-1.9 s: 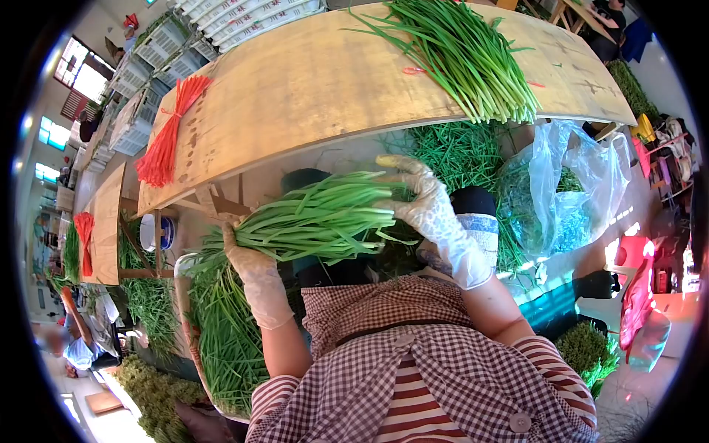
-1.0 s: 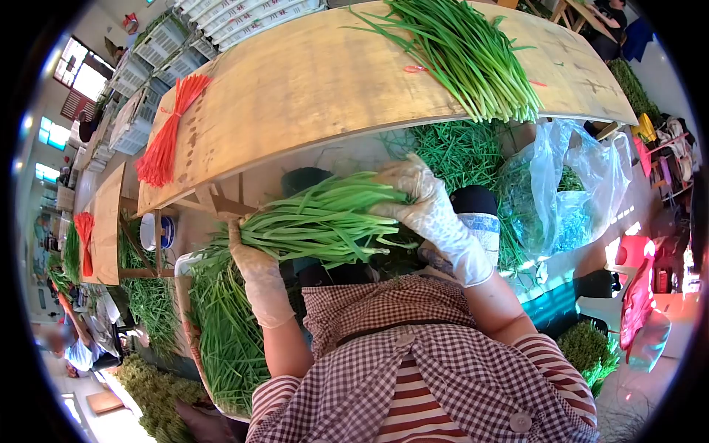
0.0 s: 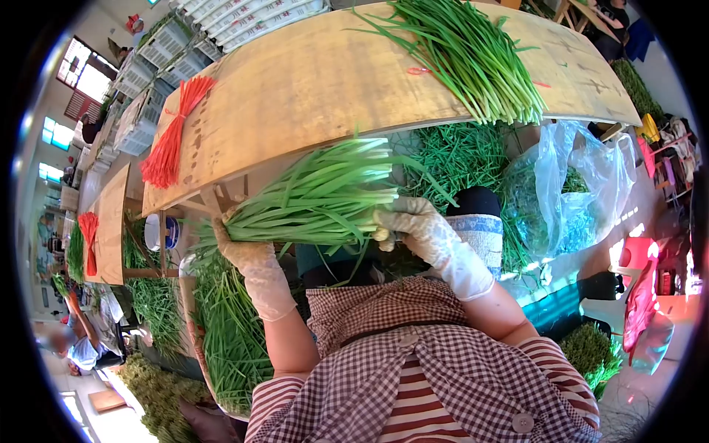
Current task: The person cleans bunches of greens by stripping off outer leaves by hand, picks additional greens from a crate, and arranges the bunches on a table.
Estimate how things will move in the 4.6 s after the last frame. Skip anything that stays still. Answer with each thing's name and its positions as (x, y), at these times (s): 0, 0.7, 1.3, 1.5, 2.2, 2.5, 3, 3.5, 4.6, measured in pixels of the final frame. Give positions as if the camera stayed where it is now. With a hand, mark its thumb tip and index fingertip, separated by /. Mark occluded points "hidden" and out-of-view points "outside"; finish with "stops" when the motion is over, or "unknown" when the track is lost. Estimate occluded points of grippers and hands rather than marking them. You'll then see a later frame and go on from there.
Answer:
bunch of green chives: (308, 202) (304, 200) (304, 203) (304, 209) (302, 196) (306, 202) (292, 197) (300, 193) (311, 216)
left hand: (216, 219)/(225, 213) (216, 223)/(227, 214) (221, 223)/(233, 214) (213, 222)/(225, 224) (211, 225)/(219, 200) (205, 206)/(214, 195) (210, 222)/(218, 211) (218, 221)/(225, 211) (213, 217)/(224, 229)
right hand: (378, 214)/(368, 216) (428, 168)/(412, 181) (371, 197)/(373, 182) (376, 217)/(377, 196) (364, 209)/(365, 184) (380, 209)/(371, 186) (472, 152)/(471, 141) (370, 194)/(367, 198) (380, 213)/(365, 186)

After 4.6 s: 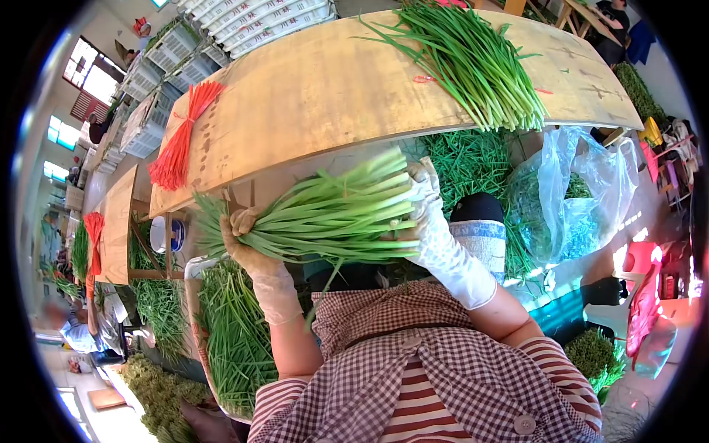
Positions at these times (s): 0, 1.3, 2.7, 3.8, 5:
bunch of green chives: (319, 219) (292, 246) (269, 267) (311, 261) (301, 244)
left hand: (222, 219)/(233, 230) (191, 249)/(206, 262) (174, 262)/(188, 271) (204, 234)/(217, 244) (198, 242)/(211, 253)
right hand: (386, 216)/(372, 191) (434, 178)/(432, 163) (482, 187)/(479, 182) (370, 232)/(358, 223) (386, 220)/(381, 209)

